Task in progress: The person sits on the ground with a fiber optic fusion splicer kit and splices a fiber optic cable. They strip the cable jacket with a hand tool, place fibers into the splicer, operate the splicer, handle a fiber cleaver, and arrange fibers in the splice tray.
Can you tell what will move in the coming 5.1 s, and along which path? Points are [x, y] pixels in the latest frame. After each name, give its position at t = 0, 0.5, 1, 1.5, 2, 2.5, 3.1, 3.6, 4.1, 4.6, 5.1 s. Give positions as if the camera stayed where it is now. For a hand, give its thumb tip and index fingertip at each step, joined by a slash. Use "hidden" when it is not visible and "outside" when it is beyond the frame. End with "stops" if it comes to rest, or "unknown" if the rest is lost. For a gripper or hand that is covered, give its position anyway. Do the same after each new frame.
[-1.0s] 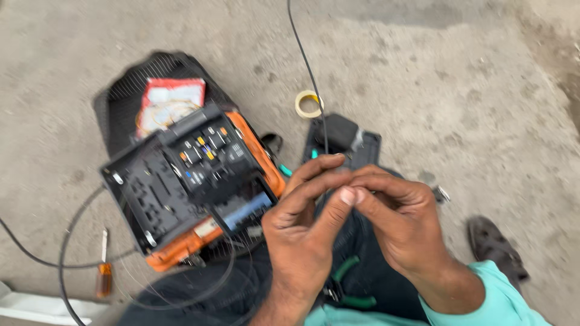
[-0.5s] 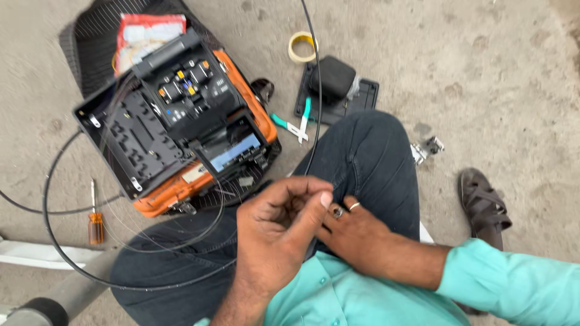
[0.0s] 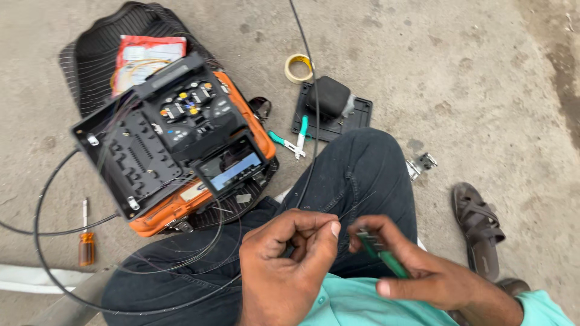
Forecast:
green-handled fiber stripper: [375, 248] [386, 233] [380, 234] [386, 229] [402, 218] [467, 202] [396, 233] [439, 225] [439, 225] hidden hidden
silver fiber cleaver: [420, 166] [420, 166] [420, 166] [420, 166] [420, 166] [420, 166] [420, 166] [423, 168] [453, 179] [408, 207] [407, 209]
thin optical fiber strand: [339, 220] [362, 227] [357, 227] [361, 227] [368, 245] [380, 237] [358, 220] [322, 215] hidden hidden hidden
left hand: [332, 228]/[333, 225] [358, 237]/[349, 235] [356, 239]/[347, 236] [356, 235]/[353, 232] [361, 250]/[349, 254] [373, 243]/[367, 239] [350, 225]/[347, 220] [318, 217]/[309, 210] [418, 227]/[415, 229] [418, 251]/[412, 258] [406, 245]/[403, 246]
right hand: [371, 273]/[346, 235] [367, 250]/[353, 229] [363, 253]/[351, 231] [362, 240]/[364, 232] [373, 224]/[379, 215] [390, 231]/[426, 211] [374, 249]/[385, 225] [400, 170]/[435, 157] [434, 201]/[464, 166] [407, 246]/[421, 193] [407, 249]/[412, 194]

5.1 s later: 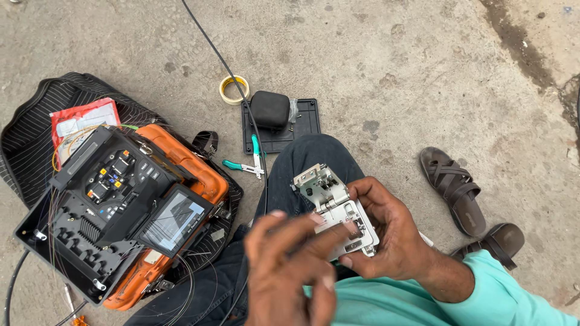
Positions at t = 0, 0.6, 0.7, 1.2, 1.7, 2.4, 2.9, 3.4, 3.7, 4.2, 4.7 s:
silver fiber cleaver: [339, 217] [333, 228] [331, 228] [335, 243] [322, 227] [324, 227] stops
thin optical fiber strand: hidden hidden hidden [251, 265] [312, 264] [318, 262] [320, 257] [321, 258] [320, 260] [311, 257] [312, 254]
left hand: [331, 264]/[326, 268] [311, 248]/[304, 254] [307, 249]/[300, 254] [244, 268]/[236, 271] [302, 273]/[295, 267] [314, 268]/[309, 261] [317, 268]/[311, 258] [317, 271]/[314, 260] [319, 271]/[311, 259] [312, 262]/[295, 247] [315, 261]/[299, 250]
right hand: [346, 259]/[344, 198] [344, 266]/[335, 207] [342, 268]/[334, 208] [351, 286]/[337, 217] [338, 271]/[322, 205] [337, 254]/[318, 203] [336, 263]/[318, 203] [341, 263]/[323, 202] [339, 248]/[327, 202] [337, 247]/[326, 203] [337, 246]/[322, 200]

